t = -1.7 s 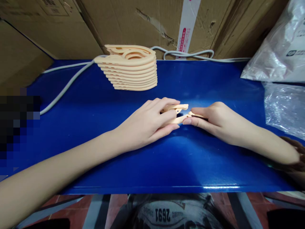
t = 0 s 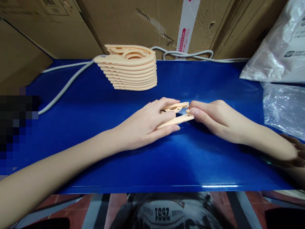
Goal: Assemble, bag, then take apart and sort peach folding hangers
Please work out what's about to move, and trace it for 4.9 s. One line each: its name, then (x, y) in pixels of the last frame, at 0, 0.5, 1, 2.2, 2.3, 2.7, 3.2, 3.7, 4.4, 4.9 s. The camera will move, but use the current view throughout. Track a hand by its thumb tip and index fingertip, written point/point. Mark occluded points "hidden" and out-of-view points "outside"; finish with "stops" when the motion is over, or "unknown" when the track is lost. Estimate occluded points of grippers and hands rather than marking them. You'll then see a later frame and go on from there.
left hand: (179, 128)/(180, 123) (178, 127)/(182, 120) (177, 126)/(186, 115) (177, 128)/(185, 120) (177, 128)/(183, 120) (176, 130)/(181, 121) (176, 130)/(180, 121) (176, 131)/(178, 121) (176, 130)/(177, 126) (177, 128)/(179, 124)
right hand: (188, 110)/(198, 122) (184, 116)/(193, 121) (184, 115)/(191, 121) (183, 119)/(181, 116) (183, 119)/(181, 116) (182, 119)/(190, 121) (182, 121)/(191, 122) (181, 126)/(191, 124) (182, 121)/(185, 122) (183, 123)/(190, 121)

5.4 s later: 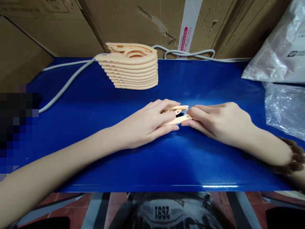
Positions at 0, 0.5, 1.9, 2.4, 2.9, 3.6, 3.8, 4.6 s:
peach folding hanger: (175, 115) (175, 116) (176, 120) (176, 120) (175, 127) (174, 121) stops
left hand: (178, 126)/(181, 123) (178, 127)/(180, 124) (178, 133)/(180, 131) (178, 132)/(175, 131) (173, 123)/(177, 126) (173, 121)/(178, 118) stops
right hand: (185, 122)/(190, 117) (184, 123)/(193, 120) (182, 128)/(194, 132) (182, 128)/(197, 132) (189, 149)/(213, 148) (182, 130)/(194, 133) (183, 127)/(190, 131) (186, 117)/(187, 116)

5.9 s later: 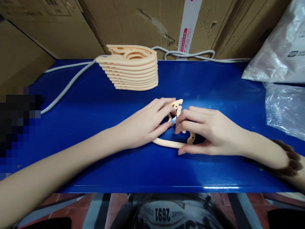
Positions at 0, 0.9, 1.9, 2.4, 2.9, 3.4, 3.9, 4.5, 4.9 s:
left hand: (173, 122)/(178, 113) (172, 120)/(176, 113) (171, 122)/(177, 111) (170, 122)/(177, 112) (169, 123)/(176, 112) (170, 123)/(176, 112) (170, 123)/(176, 113) (169, 116)/(171, 110) (171, 118)/(172, 111)
right hand: (179, 154)/(178, 135) (179, 151)/(178, 143) (178, 151)/(178, 144) (178, 152)/(178, 144) (178, 153)/(178, 145) (178, 151)/(178, 144) (181, 150)/(179, 143) (186, 154)/(174, 152) (193, 133)/(179, 136)

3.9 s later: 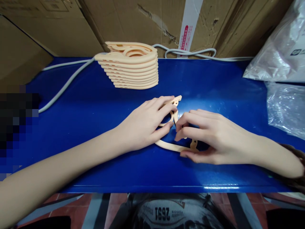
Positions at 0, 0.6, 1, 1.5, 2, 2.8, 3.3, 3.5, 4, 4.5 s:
peach folding hanger: (175, 125) (171, 129) (173, 119) (173, 117) (187, 117) (181, 114) (183, 113) (183, 108) (132, 30) (129, 48)
left hand: (170, 122)/(176, 112) (170, 115)/(171, 109) (172, 117)/(173, 110) (157, 113)/(177, 111) (171, 123)/(180, 103) (177, 128)/(186, 95) (178, 130)/(184, 93) (175, 122)/(185, 86) (126, 62)/(135, 9) (127, 66)/(133, 38)
right hand: (182, 150)/(180, 143) (187, 154)/(175, 151) (193, 132)/(179, 136) (194, 113)/(190, 116) (183, 129)/(180, 107) (188, 109)/(190, 101) (190, 107)/(195, 114) (206, 88)/(196, 109) (190, 112)/(183, 103) (188, 115)/(182, 104)

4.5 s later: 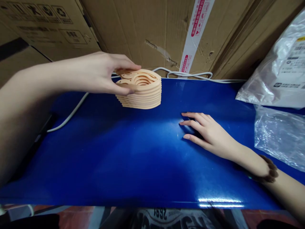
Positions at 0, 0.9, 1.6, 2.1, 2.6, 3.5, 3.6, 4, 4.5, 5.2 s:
peach folding hanger: (136, 80) (137, 81) (137, 81) (137, 81) (137, 81) (137, 81) (137, 81) (137, 81) (137, 81) (178, 116)
clear plastic bag: (282, 136) (282, 136) (245, 137) (212, 138) (204, 140) (200, 144) (200, 142) (199, 148) (191, 136) (191, 146)
left hand: (134, 96)/(139, 69) (183, 152)/(189, 124) (180, 149)/(181, 125) (168, 129)/(177, 120) (171, 135)/(174, 116) (175, 174)/(172, 119) (174, 172)/(173, 118) (167, 173)/(172, 120) (129, 94)/(131, 56) (167, 133)/(174, 80)

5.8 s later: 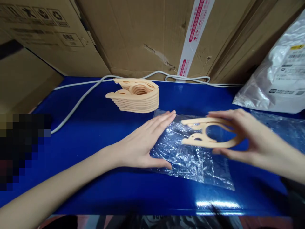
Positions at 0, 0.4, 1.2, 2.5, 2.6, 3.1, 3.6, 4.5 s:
peach folding hanger: (213, 132) (226, 135) (206, 132) (190, 131) (190, 130) (177, 128) (173, 129) (173, 129)
left hand: (172, 170)/(179, 114) (172, 164)/(173, 120) (173, 164)/(171, 119) (173, 164)/(173, 122) unknown
right hand: (214, 147)/(209, 117) (229, 143)/(221, 122) (207, 145)/(214, 100) (202, 139)/(202, 109) (204, 137)/(203, 109) (197, 130)/(197, 109) (199, 133)/(196, 110) (198, 136)/(194, 113)

